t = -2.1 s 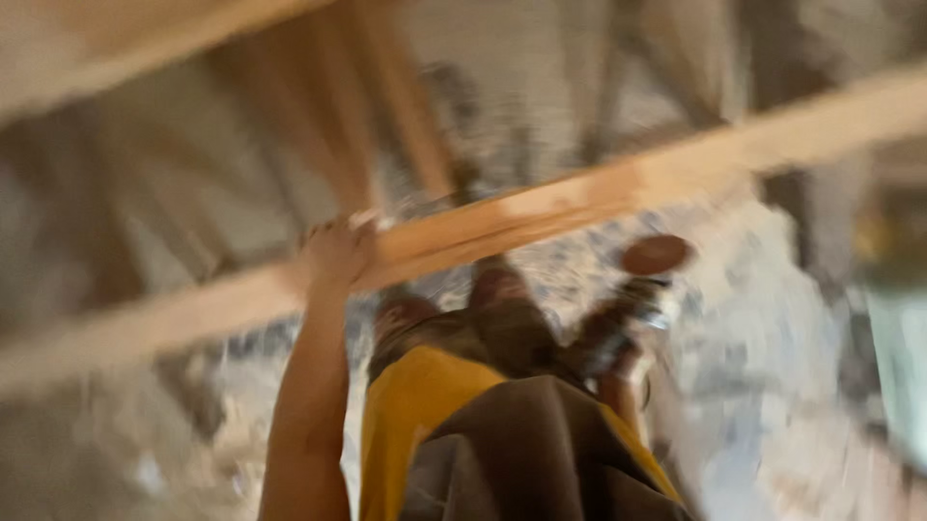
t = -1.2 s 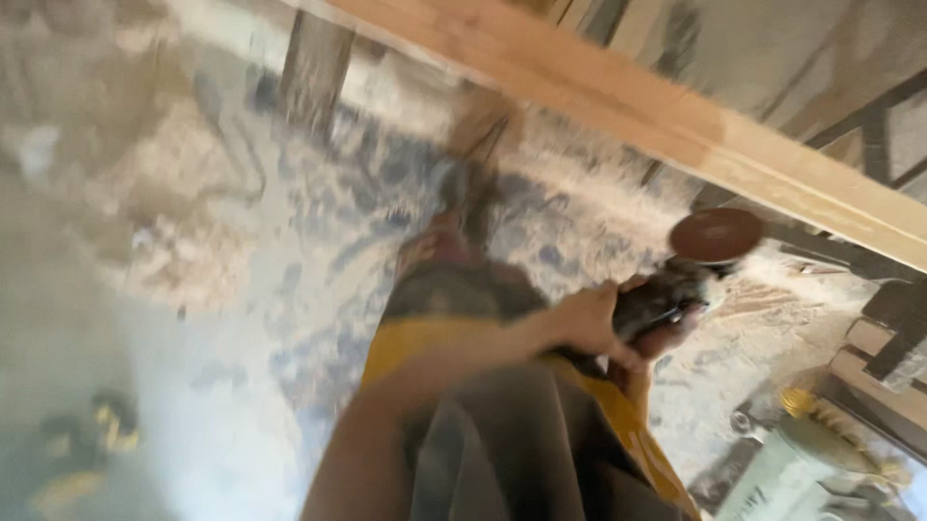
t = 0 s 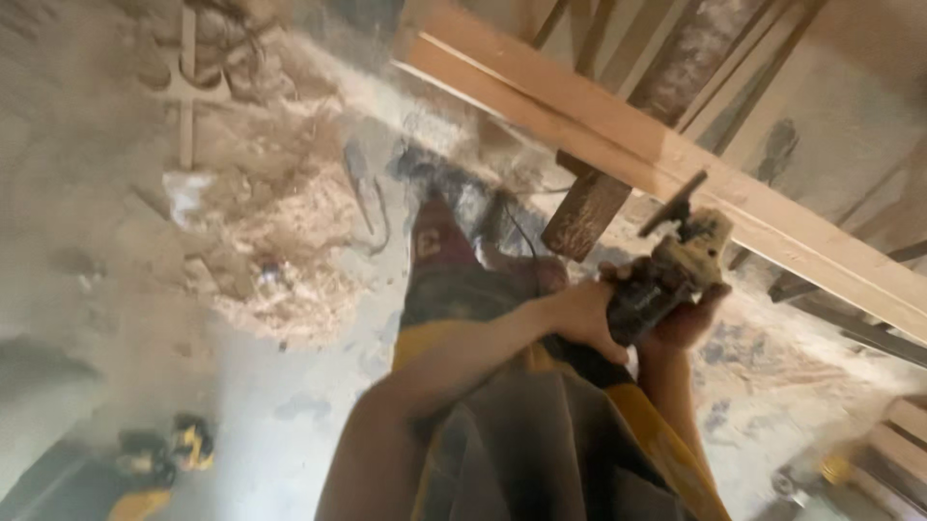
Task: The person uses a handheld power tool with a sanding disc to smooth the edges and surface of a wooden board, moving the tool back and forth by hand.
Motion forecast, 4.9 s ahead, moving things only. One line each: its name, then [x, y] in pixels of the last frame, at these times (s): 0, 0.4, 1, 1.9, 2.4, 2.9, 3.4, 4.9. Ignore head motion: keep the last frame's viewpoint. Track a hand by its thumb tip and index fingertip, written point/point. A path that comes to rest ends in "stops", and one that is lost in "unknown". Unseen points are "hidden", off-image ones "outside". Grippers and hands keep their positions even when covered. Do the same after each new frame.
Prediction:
angle grinder with maroon sanding disc: [669, 268] [555, 143] [506, 96] [608, 143] [463, 45] [574, 123] [671, 200] [591, 170]
left hand: [622, 360]/[626, 300] [531, 244]/[492, 144] [507, 205]/[489, 126] [581, 233]/[577, 151] [478, 160]/[455, 79] [563, 227]/[551, 150] [641, 287]/[634, 214] [563, 269]/[571, 190]
right hand: [737, 289]/[666, 253] [563, 161]/[544, 152] [497, 96]/[493, 108] [613, 151]/[599, 150] [453, 40]/[458, 56] [574, 119]/[557, 135] [681, 199]/[661, 198] [591, 166]/[574, 178]

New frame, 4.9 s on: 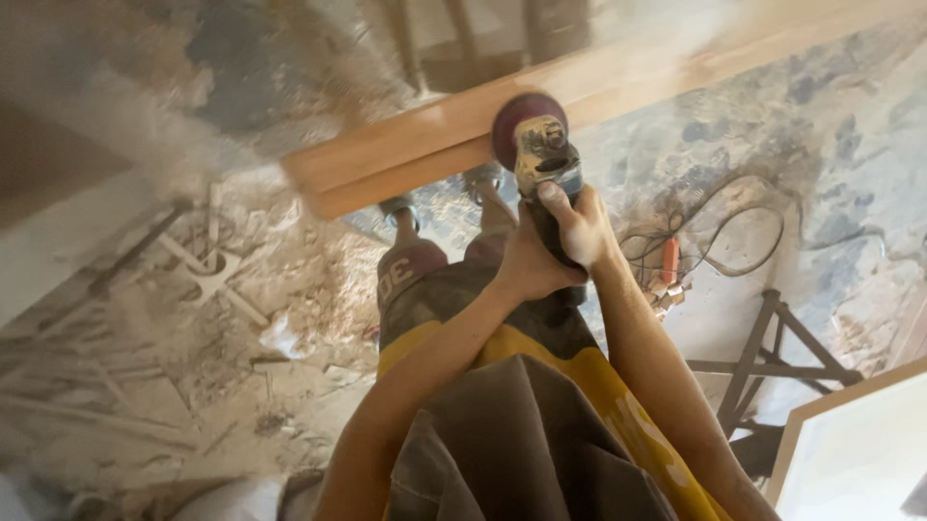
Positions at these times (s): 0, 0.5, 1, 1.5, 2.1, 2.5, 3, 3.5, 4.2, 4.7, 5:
angle grinder with maroon sanding disc: [545, 174] [692, 124] [594, 120] [370, 196] [592, 134] [742, 85] [793, 45] [591, 100] [788, 55] outside [913, 3]
left hand: [589, 276]/[542, 195] [715, 225]/[667, 148] [634, 228]/[580, 132] [479, 248]/[401, 193] [663, 226]/[615, 151] [805, 179]/[753, 98] [811, 152]/[757, 58] [667, 189]/[604, 117] [839, 156]/[773, 77] outside/[918, 18] [922, 119]/[895, 17]
right hand: [543, 187]/[536, 188] [701, 128]/[672, 133] [598, 129]/[584, 127] [363, 223]/[367, 205] [600, 152]/[599, 140] [753, 95]/[739, 92] [807, 45]/[772, 49] [597, 123]/[588, 104] [800, 64]/[777, 75] outside [926, 9]/[890, 20]

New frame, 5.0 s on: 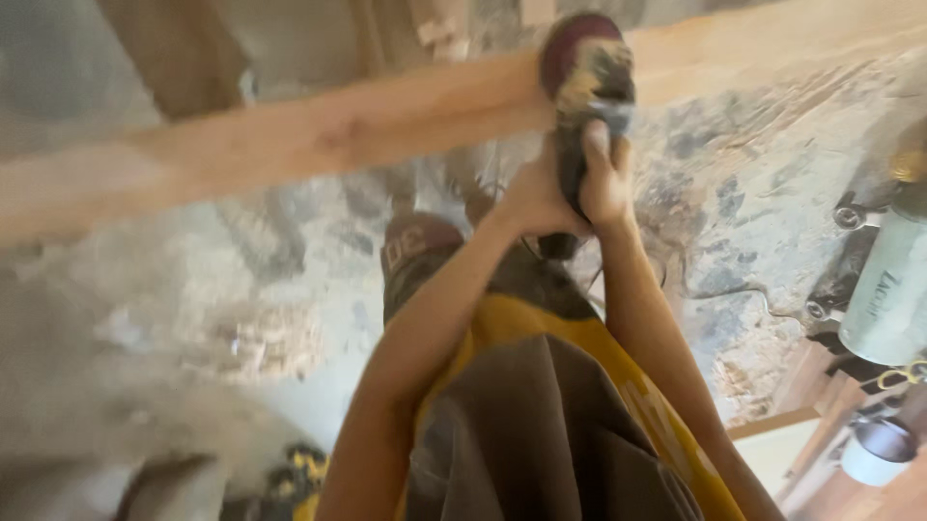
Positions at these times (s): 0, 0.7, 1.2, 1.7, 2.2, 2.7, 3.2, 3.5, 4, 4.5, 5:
angle grinder with maroon sanding disc: [589, 113] [382, 178] [585, 151] [754, 117] [611, 90] [597, 115] [805, 73] [894, 65] [799, 54] [710, 101] [884, 81]
left hand: [595, 233]/[573, 124] [472, 272]/[445, 211] [610, 262]/[575, 161] [762, 222]/[733, 123] [634, 215]/[608, 112] [653, 226]/[614, 151] [821, 191]/[782, 112] [902, 174]/[853, 89] [788, 181]/[787, 77] [750, 212]/[734, 139] [879, 192]/[850, 102]
right hand: [596, 121]/[585, 123] [386, 211]/[413, 186] [585, 175]/[585, 163] [762, 122]/[736, 134] [611, 119]/[604, 103] [608, 144]/[601, 130] [829, 91]/[808, 84] [906, 77]/[863, 84] [803, 73]/[777, 69] [724, 131]/[707, 121] [904, 95]/[872, 93]

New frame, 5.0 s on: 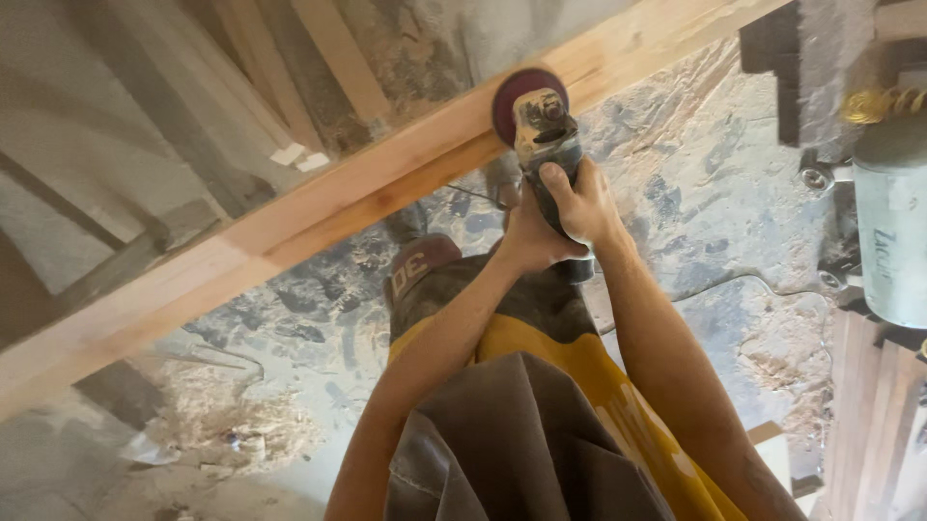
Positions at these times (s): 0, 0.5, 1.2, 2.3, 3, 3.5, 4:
angle grinder with maroon sanding disc: [546, 151] [669, 90] [392, 200] [754, 36] [716, 8] [566, 103] outside
left hand: [588, 250]/[543, 168] [691, 194]/[642, 114] [491, 265]/[426, 205] [824, 133]/[755, 56] [759, 124]/[691, 34] [673, 167]/[606, 109] [828, 107]/[752, 29]
right hand: [545, 169]/[551, 159] [676, 98]/[661, 106] [398, 228]/[405, 197] [768, 59]/[749, 56] [723, 21]/[704, 17] [577, 129]/[587, 103] [785, 9]/[766, 7]

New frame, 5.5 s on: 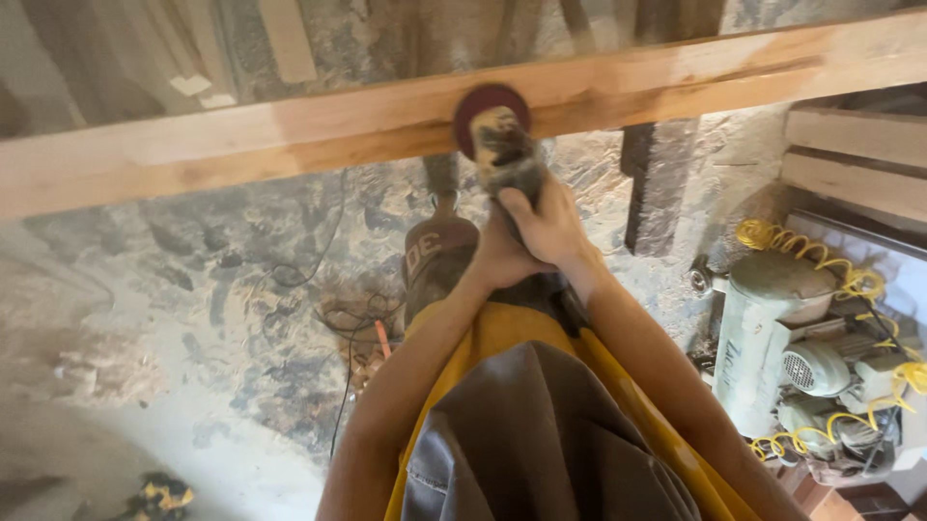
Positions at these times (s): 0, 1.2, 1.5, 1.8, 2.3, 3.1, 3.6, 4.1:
angle grinder with maroon sanding disc: [505, 159] [788, 113] [593, 115] [634, 130] [828, 100] [923, 69] [774, 77] [926, 67]
left hand: [559, 263]/[525, 192] [775, 217]/[749, 131] [652, 217]/[590, 138] [698, 231]/[626, 155] [839, 209]/[784, 128] [907, 177]/[867, 82] [839, 179]/[773, 95] [926, 180]/[875, 94]
right hand: [506, 192]/[514, 172] [794, 118]/[765, 122] [594, 140]/[597, 118] [645, 157]/[651, 128] [839, 118]/[813, 110] outside/[901, 73] [780, 102]/[771, 81] outside/[900, 78]

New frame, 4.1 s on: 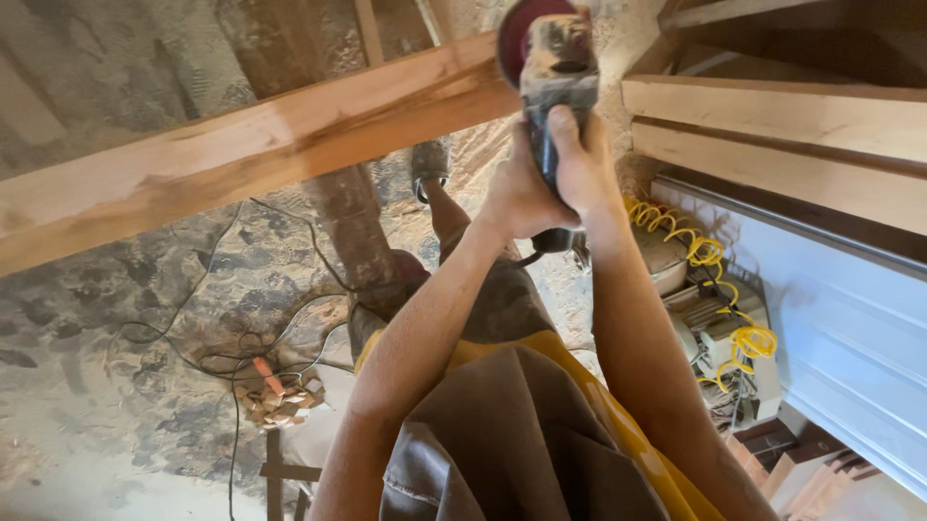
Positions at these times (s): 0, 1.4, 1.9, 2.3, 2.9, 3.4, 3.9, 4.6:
angle grinder with maroon sanding disc: [556, 95] [511, 147] [609, 115] [489, 118] [589, 107] [591, 113] [527, 112] [508, 122]
left hand: [581, 218]/[528, 125] [550, 257]/[499, 175] [588, 229]/[563, 134] [559, 229]/[504, 152] [587, 221]/[551, 123] [608, 224]/[564, 147] [576, 229]/[519, 144] [575, 230]/[522, 150]
right hand: [556, 112]/[550, 104] [510, 177]/[524, 154] [607, 129]/[593, 113] [496, 154]/[511, 129] [588, 123]/[578, 104] [596, 135]/[596, 122] [533, 151]/[544, 126] [517, 157]/[530, 124]

